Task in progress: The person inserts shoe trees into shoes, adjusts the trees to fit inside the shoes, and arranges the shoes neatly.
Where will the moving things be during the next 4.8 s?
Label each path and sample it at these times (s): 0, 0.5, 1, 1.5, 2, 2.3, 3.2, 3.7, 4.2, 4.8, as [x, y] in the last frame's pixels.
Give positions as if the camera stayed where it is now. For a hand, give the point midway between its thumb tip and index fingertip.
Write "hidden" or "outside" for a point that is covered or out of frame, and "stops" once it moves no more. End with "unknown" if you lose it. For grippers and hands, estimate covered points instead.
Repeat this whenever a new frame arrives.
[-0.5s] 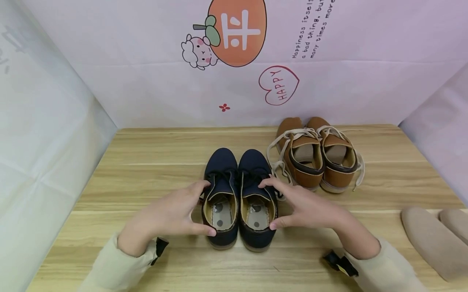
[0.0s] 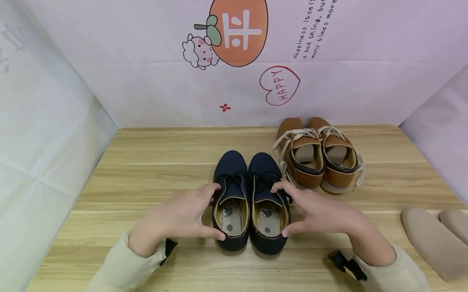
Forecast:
navy lace-up shoe (right foot): [268, 204] [275, 206] [277, 207] [277, 207] [277, 206] [277, 206] [279, 206] [282, 205] stops
left hand: [227, 209] [234, 212] [232, 209] [234, 205] [240, 210] stops
right hand: [280, 211] [288, 213] [290, 213] [290, 212] [289, 210] [290, 210] [296, 203] [304, 196] [333, 187] [362, 183]

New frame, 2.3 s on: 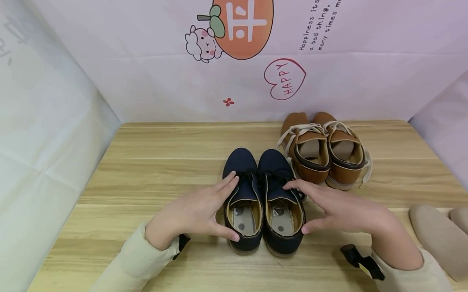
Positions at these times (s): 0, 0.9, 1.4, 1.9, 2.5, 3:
right hand: [294, 207] [301, 200] [310, 193] [340, 184] [369, 180] [399, 175]

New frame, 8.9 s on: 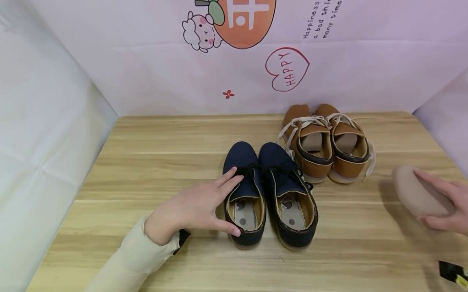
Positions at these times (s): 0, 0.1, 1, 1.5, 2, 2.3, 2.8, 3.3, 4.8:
beige cardboard shoe tree: [423, 195] [419, 195] [387, 188] [367, 186] [343, 186] [325, 189] [304, 201] [282, 214] [262, 227]
right hand: [420, 193] [417, 191] [385, 187] [363, 183] [340, 185] [324, 189] [302, 201] [284, 216] [271, 235]

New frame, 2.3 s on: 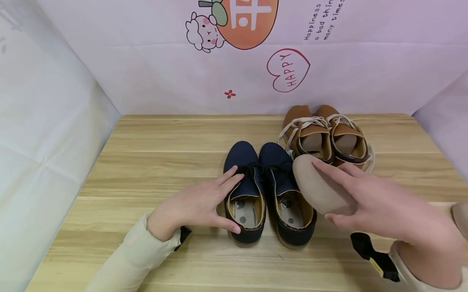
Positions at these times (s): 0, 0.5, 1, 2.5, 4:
beige cardboard shoe tree: [324, 188] [303, 200] [282, 211] [261, 224] [253, 220]
right hand: [323, 188] [301, 200] [283, 214] [270, 232] [260, 217]

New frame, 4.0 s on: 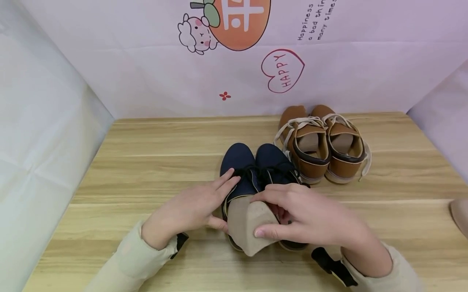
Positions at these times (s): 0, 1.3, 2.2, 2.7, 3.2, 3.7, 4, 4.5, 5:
beige cardboard shoe tree: [250, 224] [247, 218] [247, 219] [245, 217] [244, 214] stops
right hand: [257, 221] [256, 199] [252, 203] [250, 203] stops

